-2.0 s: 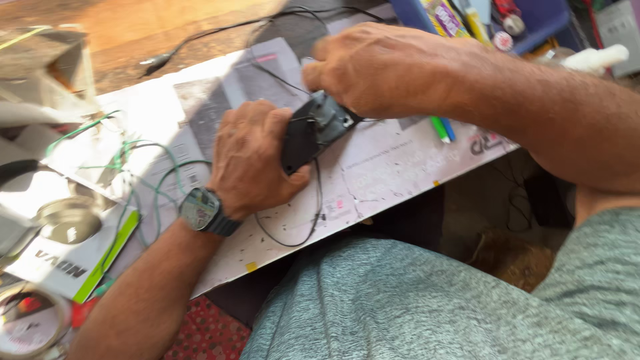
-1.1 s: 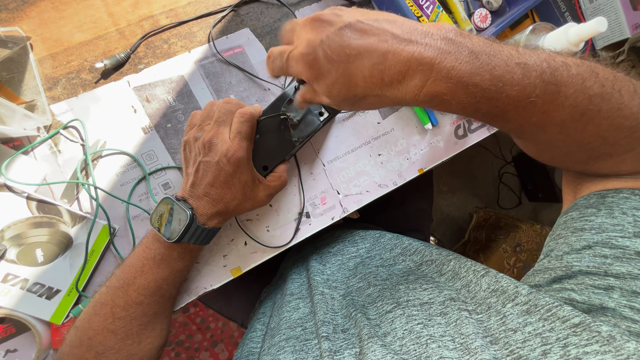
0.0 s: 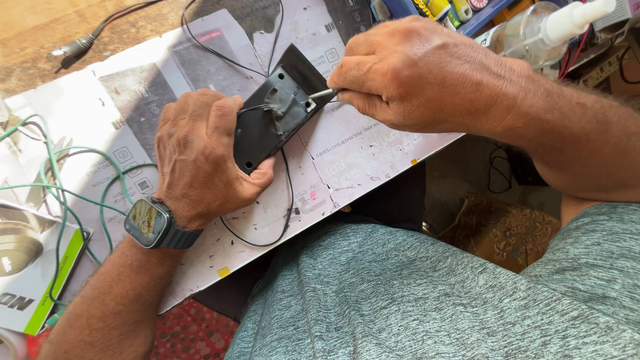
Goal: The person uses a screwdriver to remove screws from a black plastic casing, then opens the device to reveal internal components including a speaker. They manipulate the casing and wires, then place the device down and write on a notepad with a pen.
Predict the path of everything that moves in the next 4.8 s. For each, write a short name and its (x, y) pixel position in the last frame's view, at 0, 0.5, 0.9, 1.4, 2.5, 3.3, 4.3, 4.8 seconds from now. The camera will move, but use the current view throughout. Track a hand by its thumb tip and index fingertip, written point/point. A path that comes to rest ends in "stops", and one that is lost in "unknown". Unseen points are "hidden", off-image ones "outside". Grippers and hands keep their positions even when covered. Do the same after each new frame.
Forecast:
black plastic speaker casing: (274, 115) (276, 114) (272, 121) (271, 120) (264, 130) (271, 124) stops
left hand: (268, 162)/(241, 107) (270, 163)/(242, 106) (269, 167)/(239, 114) (267, 164)/(239, 118) (264, 170)/(235, 127) stops
right hand: (343, 98)/(336, 83) (336, 106)/(334, 94) (325, 106)/(321, 104) (309, 118)/(315, 91) (322, 106)/(316, 106) (331, 101)/(331, 103) (331, 102)/(323, 98) (328, 102)/(321, 100)

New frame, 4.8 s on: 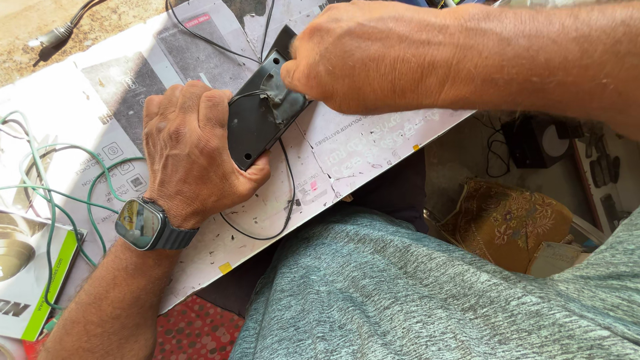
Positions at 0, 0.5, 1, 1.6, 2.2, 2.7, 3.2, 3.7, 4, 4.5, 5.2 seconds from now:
left hand: (261, 155)/(230, 105) (262, 153)/(228, 109) (263, 150)/(230, 108) (264, 153)/(230, 108) (260, 157)/(229, 106) (258, 153)/(227, 106) (260, 150)/(229, 102) (258, 155)/(228, 106) (258, 152)/(228, 103) (257, 155)/(226, 106) (255, 178)/(225, 110)
right hand: (325, 80)/(317, 79) (318, 108)/(320, 95) (295, 86)/(324, 58) (298, 85)/(298, 85) (315, 87)/(299, 69) (288, 92)/(285, 64) (310, 90)/(303, 75) (318, 78)/(306, 73) (310, 91)/(293, 88) (315, 91)/(308, 78) (312, 102)/(284, 81)

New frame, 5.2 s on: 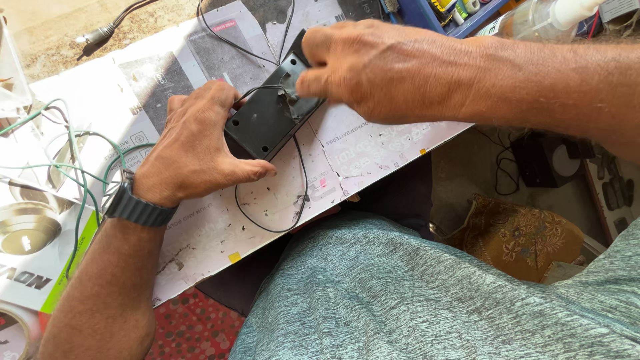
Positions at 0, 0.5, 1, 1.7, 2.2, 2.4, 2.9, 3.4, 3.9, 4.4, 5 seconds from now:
black plastic speaker casing: (273, 108) (271, 107) (271, 106) (272, 106) (271, 104) (272, 104) (271, 107) (273, 106) (273, 106) (248, 129) (245, 141)
small metal screwdriver: hidden hidden hidden hidden (323, 88) (324, 89) (321, 85) (321, 89) (324, 77) (227, 128) hidden
left hand: (267, 175)/(242, 111) (267, 177)/(238, 116) (266, 178)/(238, 118) (265, 178)/(236, 120) (266, 176)/(238, 118) (267, 176)/(238, 118) (265, 178)/(237, 116) (266, 178)/(239, 119) (267, 180)/(235, 116) (265, 192)/(228, 119) (262, 162)/(240, 98)
right hand: (324, 103)/(298, 83) (329, 79)/(309, 73) (329, 78)/(311, 72) (338, 80)/(328, 69) (338, 87)/(311, 79) (341, 88)/(326, 79) (334, 92)/(319, 74) (327, 100)/(299, 69) (350, 67)/(333, 64) (250, 129)/(251, 114) (229, 121)/(227, 99)

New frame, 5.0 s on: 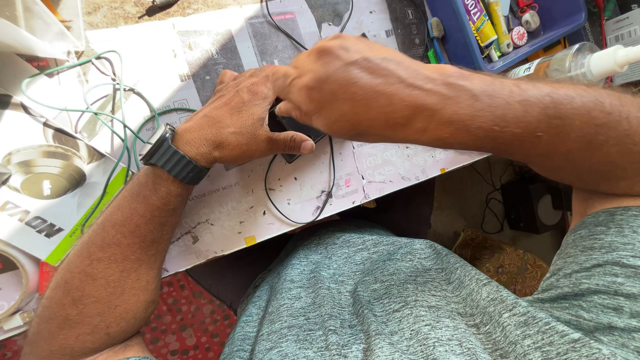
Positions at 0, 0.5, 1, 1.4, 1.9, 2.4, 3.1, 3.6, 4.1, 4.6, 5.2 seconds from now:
black plastic speaker casing: (300, 130) (299, 127) (302, 130) (295, 128) (291, 158) (300, 133) (294, 136) (294, 160) (300, 135) (286, 128) (295, 157)
left hand: (314, 152)/(304, 90) (307, 154)/(300, 110) (310, 161)/(314, 112) (311, 156)/(310, 107) (311, 157)/(309, 100) (313, 159)/(307, 97) (313, 161)/(307, 116) (314, 156)/(306, 105) (313, 155)/(318, 111) (308, 156)/(306, 113) (307, 155)/(307, 119)
right hand: (298, 107)/(300, 87) (305, 104)/(294, 90) (289, 113)/(279, 104) (302, 114)/(281, 97) (296, 127)/(287, 120) (289, 120)/(298, 93) (305, 122)/(292, 115) (306, 123)/(288, 117) (294, 113)/(272, 111) (298, 117)/(289, 97) (298, 130)/(276, 99)

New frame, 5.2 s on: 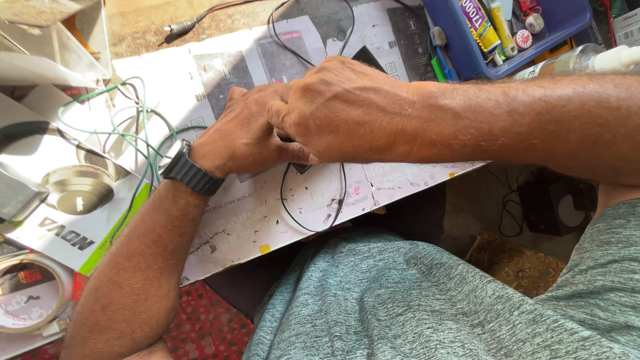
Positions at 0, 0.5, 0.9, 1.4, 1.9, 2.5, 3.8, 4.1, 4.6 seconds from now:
black plastic speaker casing: (302, 166) (302, 167) (298, 166) (296, 168) (296, 168) (310, 119) (316, 105) (317, 102) (351, 91)
left hand: (314, 163)/(313, 129) (316, 164)/(318, 126) (318, 161)/(324, 126) (313, 163)/(319, 122) (315, 162)/(320, 123) (312, 168)/(286, 119) (307, 155)/(290, 114) (306, 157)/(291, 117) (297, 145)/(290, 121)
right hand: (304, 141)/(282, 112) (296, 126)/(289, 107) (299, 130)/(285, 110) (286, 138)/(272, 118) (293, 140)/(288, 121) (340, 135)/(347, 124) (320, 147)/(312, 142) (304, 152)/(319, 142) (313, 170)/(322, 157)

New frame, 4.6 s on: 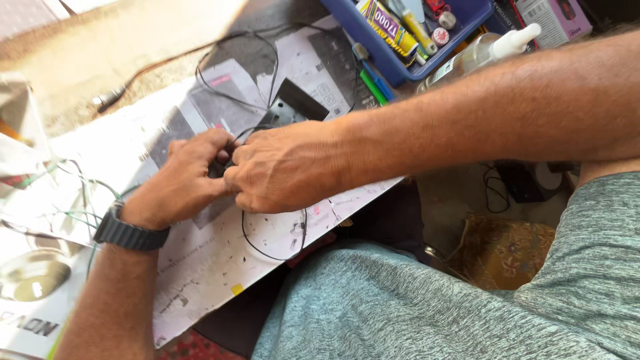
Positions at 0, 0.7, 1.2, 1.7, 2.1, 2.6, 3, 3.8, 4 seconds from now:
right hand: (256, 202)/(263, 186) (259, 186)/(259, 179) (249, 189)/(248, 182) (261, 190)/(257, 187) (259, 193)/(259, 187) (250, 196)/(248, 189) (252, 201)/(246, 192) (258, 193)/(252, 185) (256, 200)/(252, 189)

